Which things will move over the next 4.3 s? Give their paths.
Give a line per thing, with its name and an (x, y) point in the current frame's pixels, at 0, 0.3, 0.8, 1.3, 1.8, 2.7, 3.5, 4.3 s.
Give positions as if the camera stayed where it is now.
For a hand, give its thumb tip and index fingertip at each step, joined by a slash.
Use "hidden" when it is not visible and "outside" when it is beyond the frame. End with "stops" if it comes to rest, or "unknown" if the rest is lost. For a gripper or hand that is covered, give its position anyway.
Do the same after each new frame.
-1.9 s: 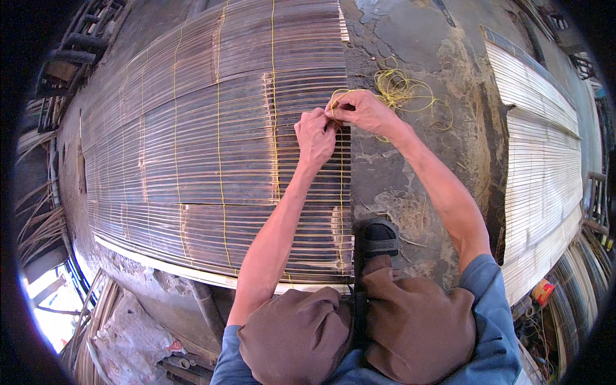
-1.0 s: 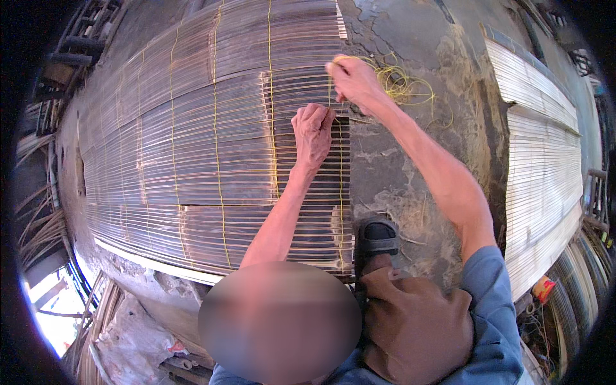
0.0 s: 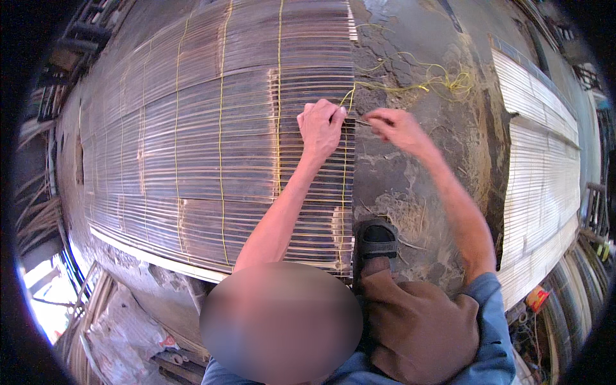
long yellow string: (419, 87) (414, 85) (415, 86) (420, 89) (387, 78) (408, 115) (398, 128) (459, 132)
left hand: (344, 110)/(338, 114) (344, 109)/(339, 112) (346, 111)/(341, 112) (342, 106)/(339, 105) (352, 106)/(349, 111) (342, 218)/(339, 220) (340, 216)/(338, 217) (342, 213)/(339, 214)
right hand: (374, 118)/(371, 113) (344, 102)/(338, 98) (352, 94)/(360, 100) (351, 75)/(355, 91) (372, 128)/(365, 139) (377, 237)/(374, 242) (417, 119)/(414, 128) (552, 71)/(555, 62)

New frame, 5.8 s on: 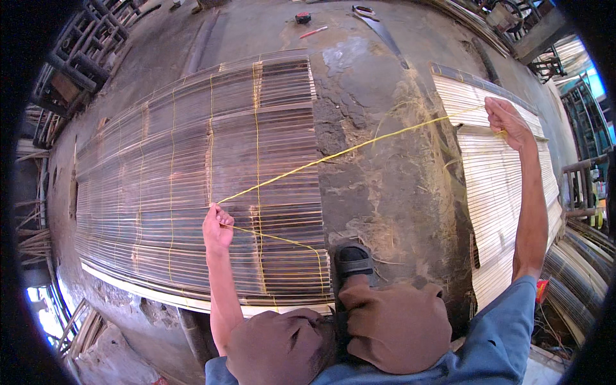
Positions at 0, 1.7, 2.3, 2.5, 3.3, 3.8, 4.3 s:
long yellow string: (371, 141) (332, 145) (319, 157) stops
left hand: (213, 202)/(218, 208) (297, 85)/(295, 61) (292, 237)/(290, 227) (298, 242)/(290, 228) (308, 199)/(313, 210) (310, 245)/(306, 242) (310, 248)/(307, 240)
right hand: (481, 99)/(487, 114) (296, 240)/(309, 234) (293, 216)/(296, 220) (294, 205)/(298, 211) (311, 232)/(308, 233) (289, 214)/(312, 225) (276, 234)/(296, 232)

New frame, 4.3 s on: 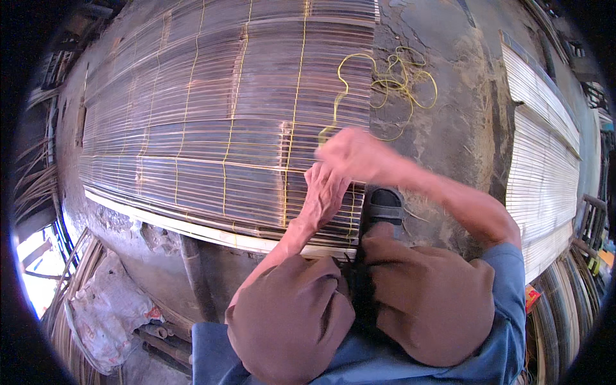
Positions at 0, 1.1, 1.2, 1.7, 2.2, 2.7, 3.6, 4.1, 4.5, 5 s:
long yellow string: (383, 83) (446, 100) (417, 99) (420, 107) (423, 108) (420, 108) (423, 103) (418, 102) (416, 92) (411, 92)
left hand: (346, 181)/(346, 171) (357, 172)/(357, 173) (347, 176)/(347, 177) (349, 176)/(347, 176) (351, 176)/(348, 175) (348, 168)/(347, 166) (345, 164)/(345, 163) (343, 164)/(342, 164) (346, 155)/(345, 162) (348, 155)/(344, 162)
right hand: (317, 157)/(340, 159) (513, 103)/(516, 108) (453, 142)/(454, 144) (356, 171)/(346, 163) (359, 153)/(366, 153) (376, 150)/(376, 158) (386, 138)/(385, 143) (335, 104)/(342, 113) (323, 105)/(337, 113) (354, 157)/(347, 155)

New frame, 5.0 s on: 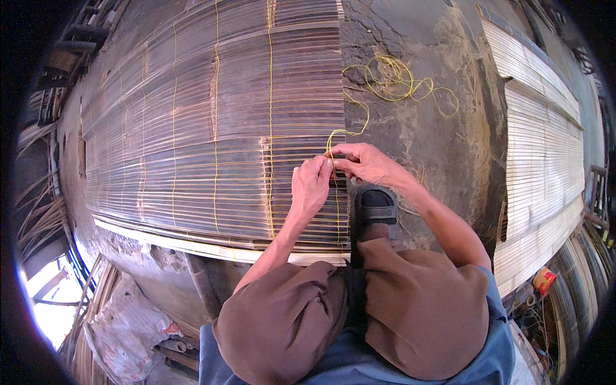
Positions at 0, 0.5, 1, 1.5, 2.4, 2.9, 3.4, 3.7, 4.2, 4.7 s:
long yellow string: (385, 87) (387, 87) (388, 85) (387, 85) (389, 86) (391, 85) (387, 86) (389, 85) (391, 82) (426, 78)
left hand: (329, 162)/(327, 168) (335, 170)/(332, 170) (324, 166)/(324, 165) (328, 166)/(328, 171) (329, 159)/(325, 160) (330, 159)/(328, 163) (329, 162)/(327, 164) (325, 156)/(324, 155) (331, 151)/(331, 158) (330, 151)/(331, 158)
right hand: (334, 163)/(328, 162) (344, 149)/(354, 150) (341, 127)/(347, 136) (330, 155)/(322, 156) (331, 122)/(340, 132) (331, 154)/(323, 150) (355, 157)/(363, 154) (346, 124)/(351, 126) (339, 101)/(336, 103) (525, 17)/(523, 20)

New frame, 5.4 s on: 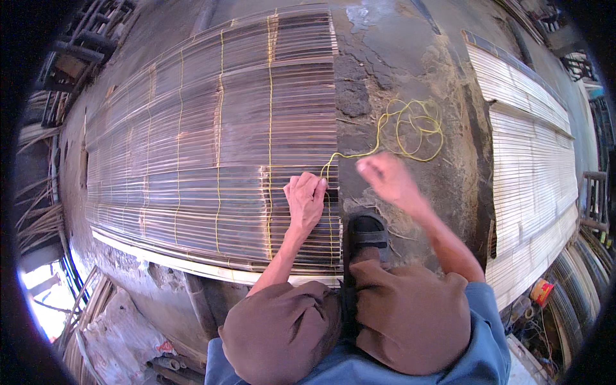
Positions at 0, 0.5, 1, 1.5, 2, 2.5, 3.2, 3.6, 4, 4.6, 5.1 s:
long yellow string: (397, 127) (393, 126) (464, 82) (423, 146) (436, 95) (376, 102) (390, 144) (389, 143) (395, 145) (392, 143) (385, 143)
right hand: (364, 166)/(365, 163) (423, 87)/(421, 96) unknown

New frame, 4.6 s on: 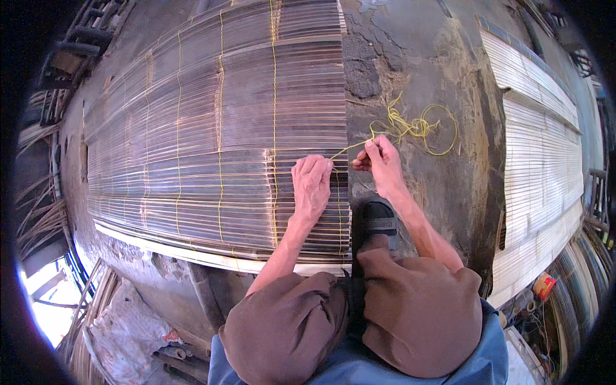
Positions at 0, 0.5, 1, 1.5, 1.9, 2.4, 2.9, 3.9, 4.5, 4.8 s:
long yellow string: (404, 127) (397, 127) (397, 128) (402, 129) (406, 128) (397, 120) (393, 121) (398, 122) (398, 122) (403, 120)
left hand: (330, 164)/(328, 166) (330, 161)/(331, 165) (331, 162)/(331, 164) (333, 164)/(330, 164) (331, 159)/(330, 156) (332, 157)/(332, 161) (334, 158)/(332, 159) (332, 154)/(331, 158) (333, 149)/(331, 150) (331, 145)/(329, 146)
right hand: (367, 140)/(366, 149) (349, 130)/(353, 141) (331, 154)/(325, 157) (354, 131)/(353, 138) (334, 116)/(335, 122) (330, 139)/(319, 137) (362, 123)/(356, 139) (338, 145)/(333, 151) (358, 150)/(366, 160) (338, 115)/(346, 130)

